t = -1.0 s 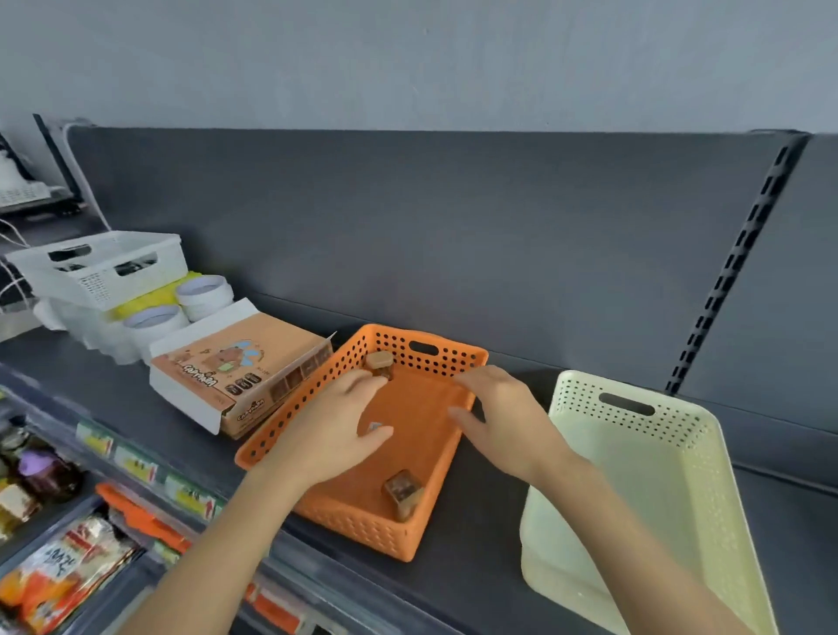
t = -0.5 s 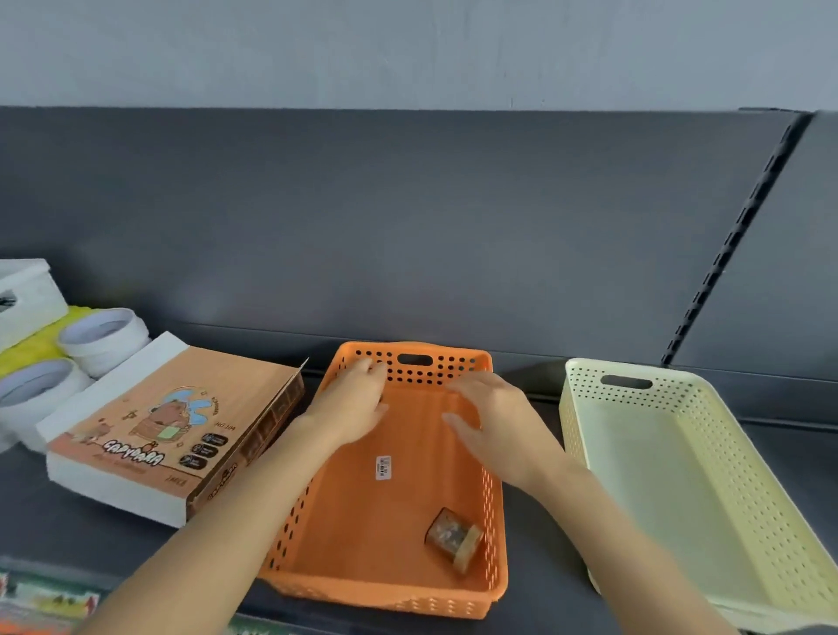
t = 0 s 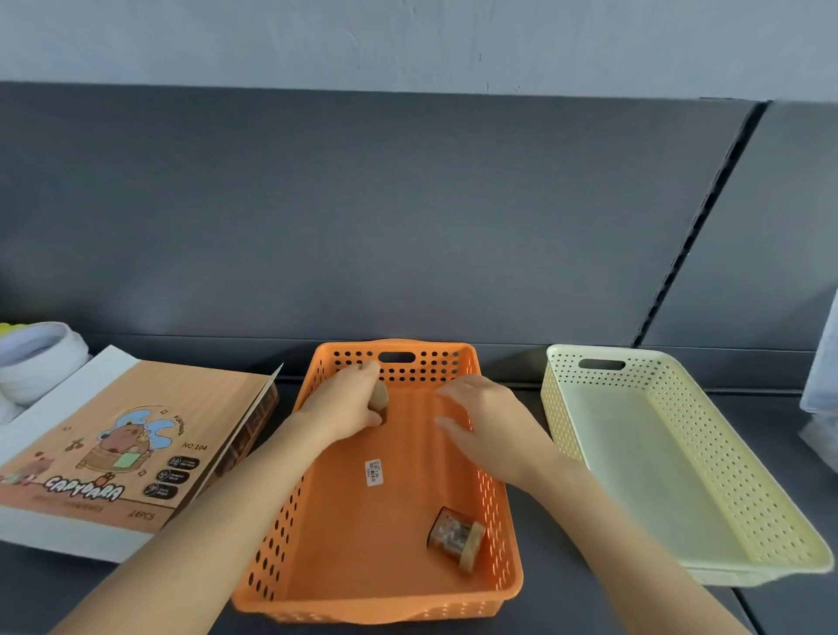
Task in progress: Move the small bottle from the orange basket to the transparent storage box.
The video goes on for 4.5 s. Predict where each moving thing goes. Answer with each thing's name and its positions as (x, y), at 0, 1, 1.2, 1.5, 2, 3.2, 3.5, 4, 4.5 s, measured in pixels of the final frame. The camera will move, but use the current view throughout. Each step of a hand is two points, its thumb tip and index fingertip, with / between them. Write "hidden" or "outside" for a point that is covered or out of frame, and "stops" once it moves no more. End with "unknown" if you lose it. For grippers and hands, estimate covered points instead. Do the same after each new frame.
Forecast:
small bottle with tan-brown oval cap: (378, 399) (361, 421) (362, 420) (365, 418) (461, 413) outside outside outside outside
small clear brown bottle with beige cap: (456, 538) (454, 538) (418, 506) (430, 447) (549, 412) outside outside outside outside
left hand: (381, 416)/(379, 383) (378, 443)/(375, 390) (378, 444)/(374, 391) (385, 441)/(376, 382) (481, 441)/(479, 376) outside outside outside outside
right hand: (434, 408)/(428, 381) (432, 530)/(458, 517) (412, 519)/(426, 500) (408, 460)/(409, 445) (568, 391)/(543, 402) outside outside outside outside

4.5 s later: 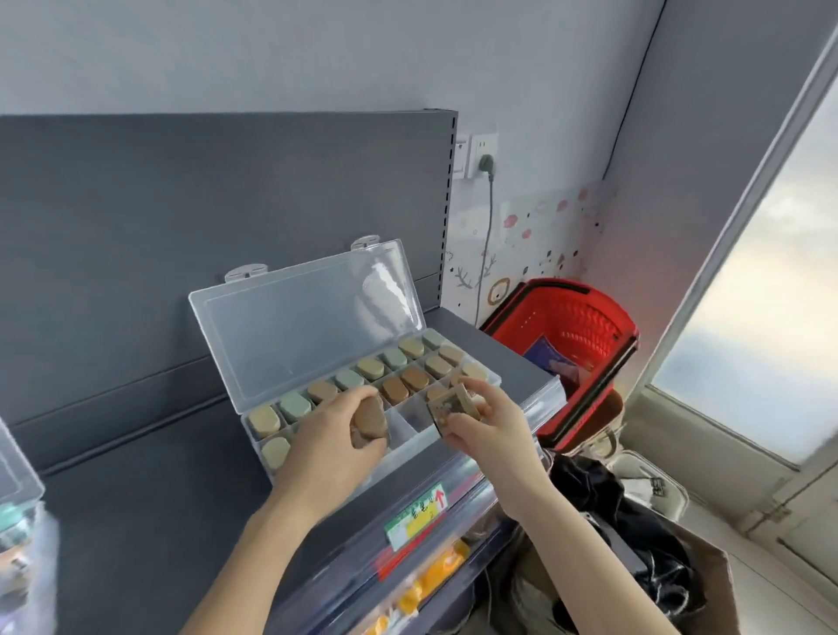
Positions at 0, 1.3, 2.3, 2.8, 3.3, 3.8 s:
small bottle with tan-brown oval cap: (368, 419) (390, 431) stops
small clear brown bottle with beige cap: (452, 406) (428, 397) (418, 413) stops
left hand: (385, 434)/(380, 382) (415, 440)/(395, 398) (406, 426)/(390, 387) (410, 424)/(376, 384) (406, 428)/(371, 401) (360, 480)/(314, 428)
right hand: (450, 424)/(448, 381) (421, 412)/(409, 374) (439, 428)/(422, 384) (472, 411)/(444, 368) (462, 407)/(452, 392) (471, 408)/(459, 373)

